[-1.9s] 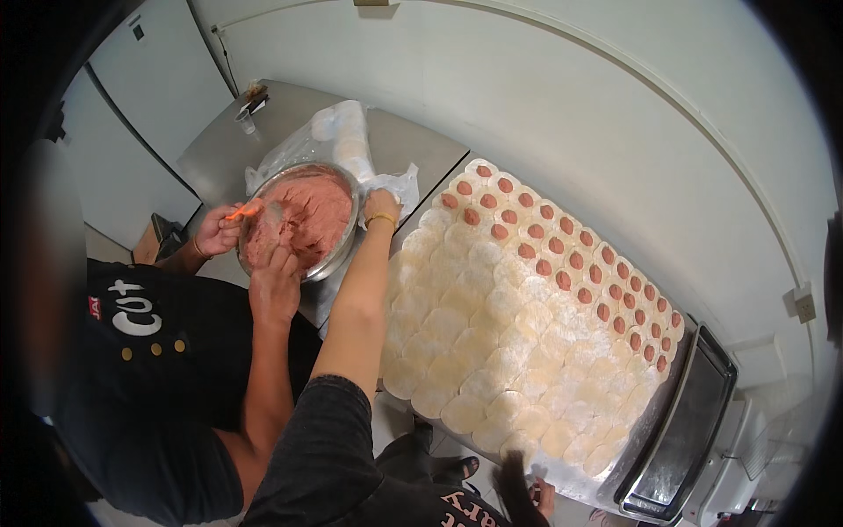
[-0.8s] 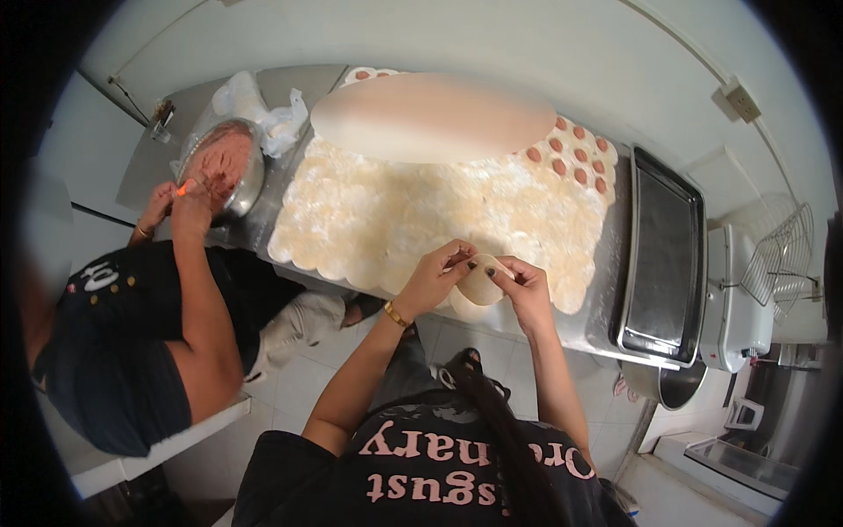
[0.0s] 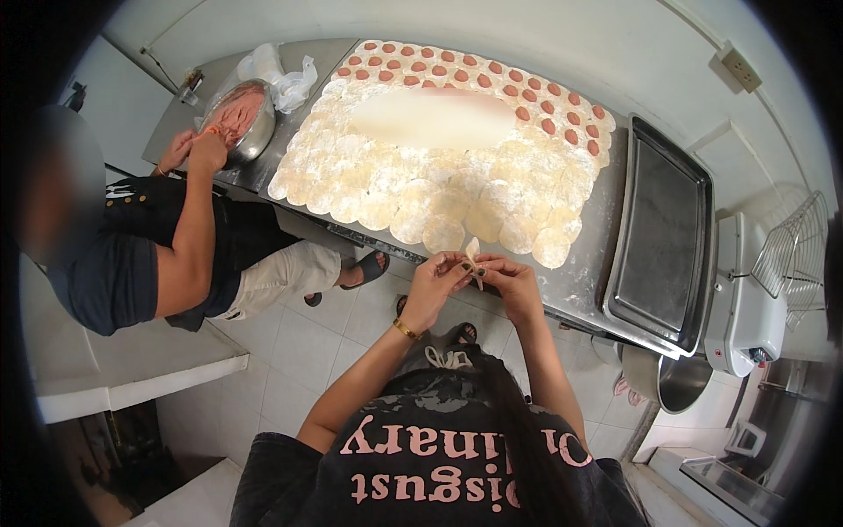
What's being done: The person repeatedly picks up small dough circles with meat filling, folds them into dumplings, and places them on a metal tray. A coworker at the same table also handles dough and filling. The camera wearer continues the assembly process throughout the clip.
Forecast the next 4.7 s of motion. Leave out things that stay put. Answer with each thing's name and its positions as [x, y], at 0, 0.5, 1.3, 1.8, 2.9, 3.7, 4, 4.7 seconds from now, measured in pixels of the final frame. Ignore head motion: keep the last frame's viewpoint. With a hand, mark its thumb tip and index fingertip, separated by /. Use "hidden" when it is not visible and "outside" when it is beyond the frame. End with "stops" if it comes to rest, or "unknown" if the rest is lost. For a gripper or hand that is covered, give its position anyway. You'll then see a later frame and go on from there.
plain round dough wrapper: [473, 263] [464, 265] [429, 260] [447, 256] [508, 267] stops
plain round dough wrapper: [472, 263] [462, 265] [428, 261] [445, 256] [457, 257] [530, 278] [538, 282] hidden
left hand: [463, 265]/[466, 258] [446, 263]/[451, 260] [416, 257]/[424, 257] [435, 259]/[443, 259] [436, 247]/[449, 244] [459, 247]/[464, 248] [410, 168]/[415, 167] [355, 61]/[350, 61]
right hand: [480, 274]/[478, 269] [480, 257]/[478, 251] [484, 267]/[485, 255] [455, 264]/[459, 255] [517, 271]/[524, 258] [549, 285]/[552, 275] [560, 289]/[569, 276] [573, 315]/[586, 314]

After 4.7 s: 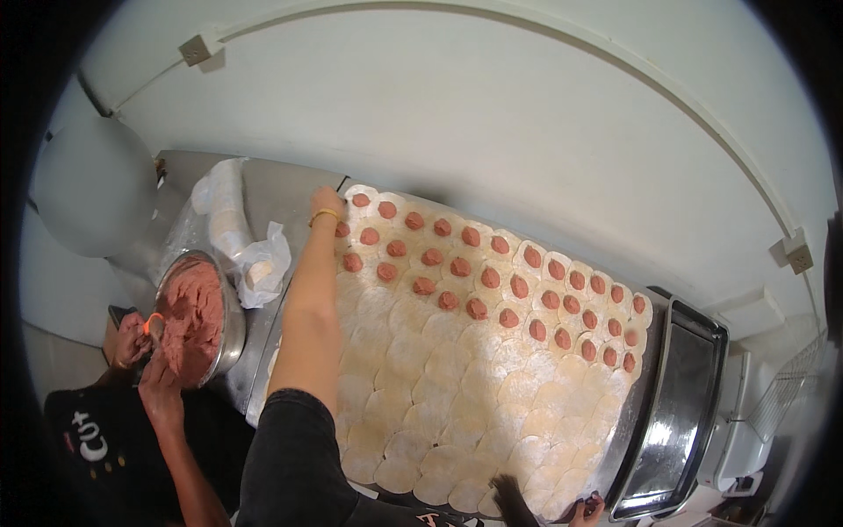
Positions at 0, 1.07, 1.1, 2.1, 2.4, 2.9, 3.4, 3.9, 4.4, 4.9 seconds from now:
meat-filled dough circle dumpling: hidden [574, 464] [580, 484] [580, 513] stops
left hand: [339, 199]/[334, 197] [541, 413]/[548, 421] [556, 447]/[562, 453] [558, 500]/[564, 493] [564, 500]/[564, 490] [564, 502]/[568, 497] [563, 505]/[572, 487] [564, 509]/[566, 496] stops
right hand: [579, 502]/[591, 496] [583, 493]/[582, 483] [582, 495]/[579, 484] [573, 501]/[575, 494] [574, 508]/[582, 499] [576, 505]/[586, 495] [581, 505]/[585, 495] [578, 506]/[580, 499] [577, 507]/[581, 496] [578, 506]/[583, 493]

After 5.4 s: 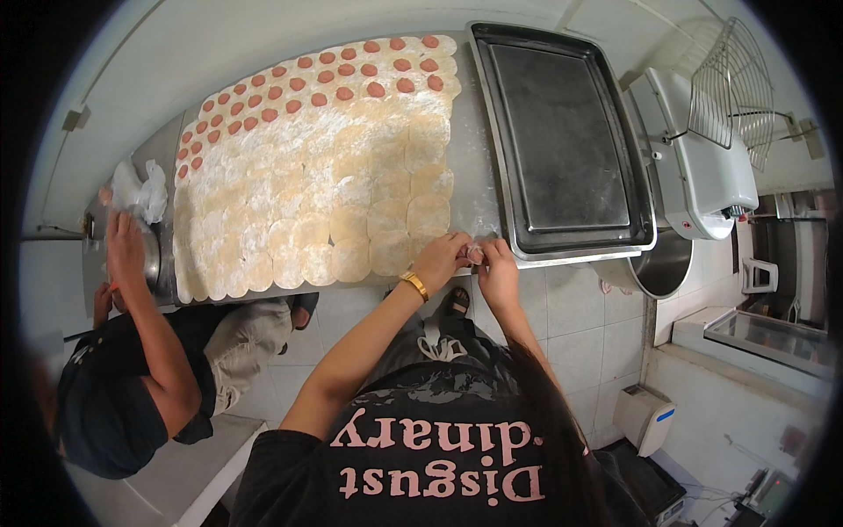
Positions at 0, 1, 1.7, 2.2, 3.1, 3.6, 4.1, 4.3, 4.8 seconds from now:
meat-filled dough circle dumpling: [473, 253] [475, 249] [463, 243] [532, 234] [527, 241] stops
left hand: [469, 258]/[465, 245] [469, 254]/[473, 238] [457, 248]/[459, 231] [458, 259]/[458, 240] [497, 264]/[496, 244] [497, 263]/[494, 244] [485, 261]/[480, 240] [461, 239]/[452, 220] [214, 132]/[215, 133]
right hand: [485, 260]/[478, 244] [483, 257]/[481, 236] [476, 255]/[468, 235] [538, 238]/[529, 224] [529, 238]/[517, 233] [522, 243]/[513, 235] [542, 236]/[524, 213] [544, 225]/[532, 202] [511, 199]/[501, 186]

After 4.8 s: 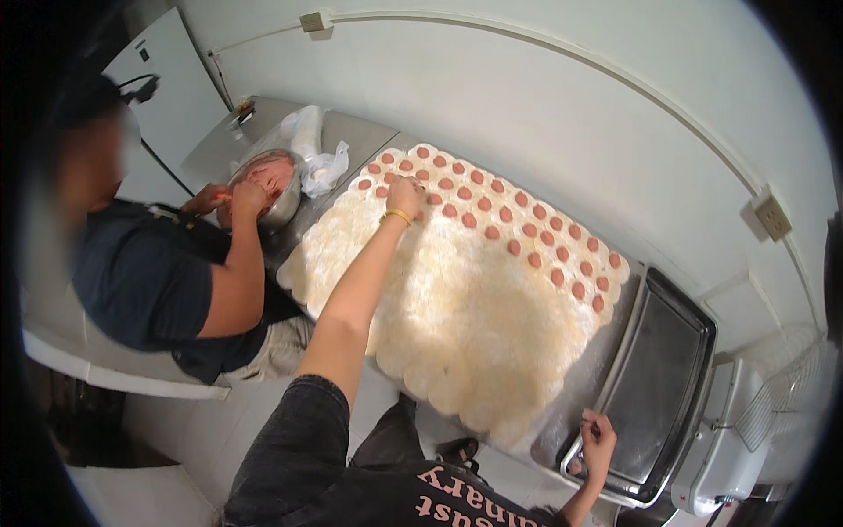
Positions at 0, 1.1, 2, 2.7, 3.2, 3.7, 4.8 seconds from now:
meat-filled dough circle dumpling: [423, 153] [447, 160] [518, 429] [527, 433] [527, 440] [523, 445] [528, 448]
left hand: [418, 186]/[417, 187] [434, 145]/[445, 149] [504, 418]/[513, 414] [515, 435]/[517, 425] [515, 442]/[517, 437] [520, 450]/[524, 436] [520, 451]/[522, 440]
right hand: [585, 427]/[586, 414] [548, 381]/[551, 377] [532, 437]/[532, 429] [529, 445]/[536, 437] [525, 448]/[536, 434] [531, 452]/[535, 438] [532, 456]/[537, 439]

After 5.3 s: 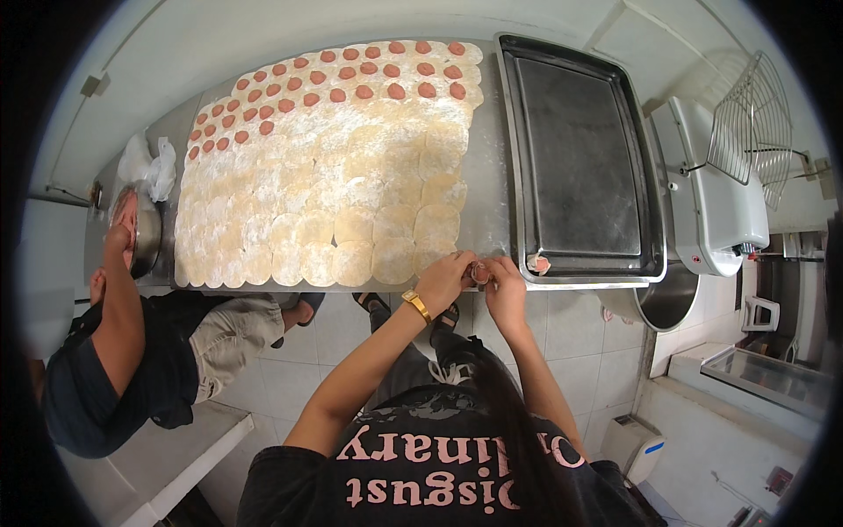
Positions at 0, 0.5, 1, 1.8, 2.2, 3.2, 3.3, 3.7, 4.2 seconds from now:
meat-filled dough circle dumpling: [479, 273] [479, 271] [549, 256] [546, 262] [549, 264] stops
meat-filled dough circle dumpling: [242, 84] [242, 84] [242, 84] [242, 84] [242, 84] [252, 91] [247, 85] [267, 59] [420, 250]
left hand: [471, 281]/[471, 264] [471, 277]/[474, 259] [474, 277]/[476, 258] [508, 279]/[507, 254] [474, 248]/[473, 226] [245, 101]/[240, 103] [241, 84]/[245, 87] [256, 62]/[269, 57] [406, 232]/[416, 234]
right hand: [489, 281]/[485, 257] [488, 279]/[484, 256] [547, 266]/[547, 246] [557, 267]/[545, 254] [560, 265]/[549, 255] [563, 281]/[561, 264] [566, 284]/[561, 263] [510, 217]/[507, 205] [450, 236]/[441, 237]

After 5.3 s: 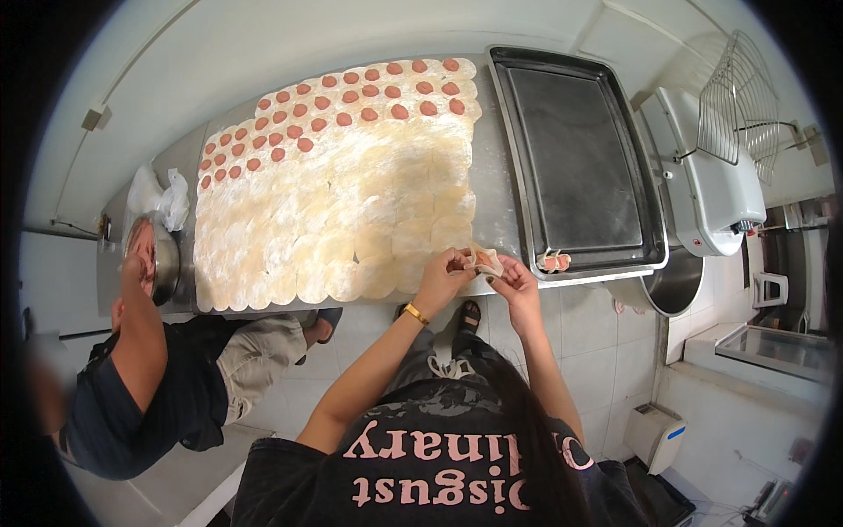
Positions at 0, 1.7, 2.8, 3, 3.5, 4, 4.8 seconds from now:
meat-filled dough circle dumpling: [482, 261] [488, 281] [494, 275] [495, 276] [497, 272] [493, 271] [486, 274]
left hand: [472, 273]/[469, 262] [484, 293]/[478, 275] [489, 284]/[484, 268] [492, 285]/[486, 268] [489, 282]/[487, 267] [491, 281]/[486, 268] [482, 278]/[477, 266]

